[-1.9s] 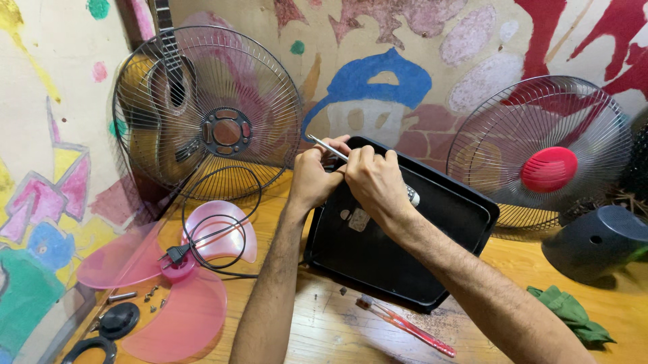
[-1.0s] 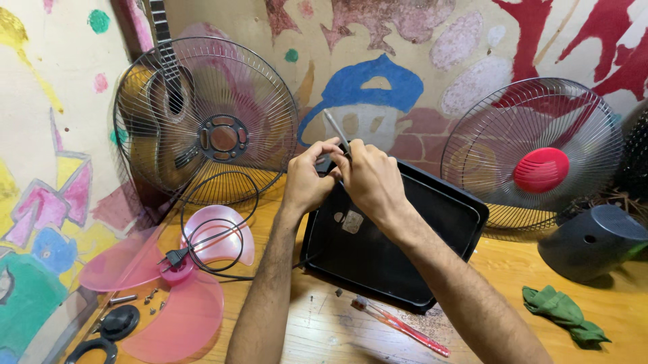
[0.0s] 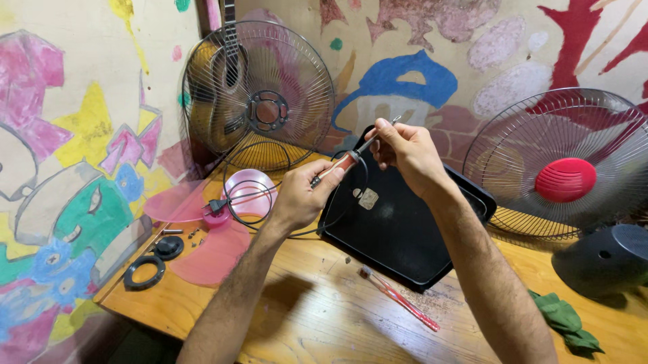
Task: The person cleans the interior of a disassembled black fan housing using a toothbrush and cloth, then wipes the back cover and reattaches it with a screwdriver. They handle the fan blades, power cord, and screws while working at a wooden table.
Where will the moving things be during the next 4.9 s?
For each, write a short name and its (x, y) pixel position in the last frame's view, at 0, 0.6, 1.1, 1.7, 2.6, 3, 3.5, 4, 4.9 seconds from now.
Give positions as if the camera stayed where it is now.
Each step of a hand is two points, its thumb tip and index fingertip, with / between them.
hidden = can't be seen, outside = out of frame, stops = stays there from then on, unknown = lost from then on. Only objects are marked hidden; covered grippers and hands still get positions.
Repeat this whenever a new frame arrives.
screwdriver with red and white patterned handle: (349, 159) (340, 168) (342, 161) (342, 160) (344, 159) (344, 160) (350, 159) stops
left hand: (340, 172)/(339, 170) (334, 181)/(322, 172) (332, 172)/(322, 165) (333, 172)/(323, 163) (339, 162)/(322, 167) (337, 166)/(327, 164) (345, 166)/(341, 156) (347, 168)/(343, 162) (356, 154)/(337, 154)
right hand: (382, 122)/(369, 138) (391, 149)/(390, 133) (388, 151)/(385, 138) stops

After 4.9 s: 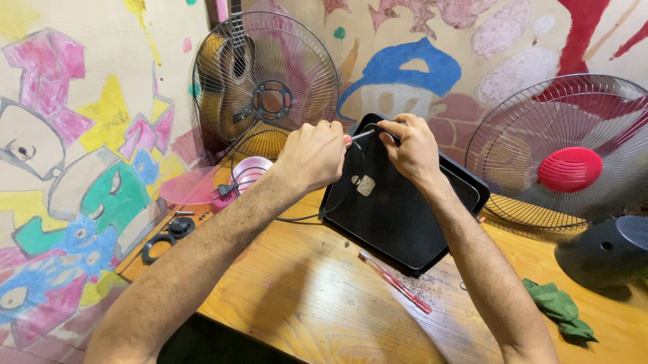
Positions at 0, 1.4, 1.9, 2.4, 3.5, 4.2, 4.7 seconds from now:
left hand: (349, 140)/(332, 140) (348, 155)/(342, 156) (343, 158)/(334, 151) (348, 157)/(348, 152) (343, 160)/(326, 154) (340, 151)/(341, 142) (343, 158)/(334, 151)

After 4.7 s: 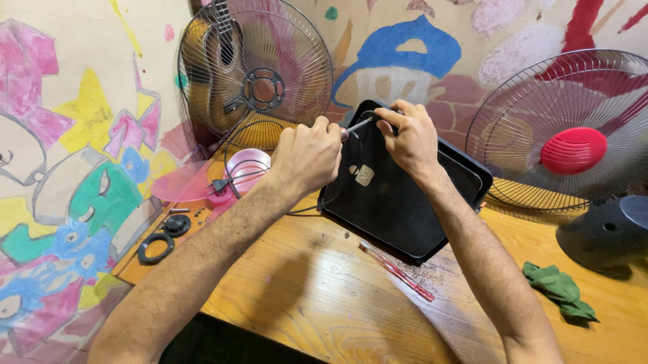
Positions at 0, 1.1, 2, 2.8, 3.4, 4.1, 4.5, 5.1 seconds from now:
screwdriver with red and white patterned handle: (342, 133) (343, 131) (340, 135) (347, 139) (334, 144) (347, 138) (342, 138) (339, 140)
left hand: (339, 146)/(329, 139) (329, 147)/(332, 133) (341, 134)/(320, 143) (343, 150)/(341, 139) (339, 142)/(330, 158) (337, 155)/(333, 138) (337, 152)/(322, 147) (338, 146)/(322, 156)

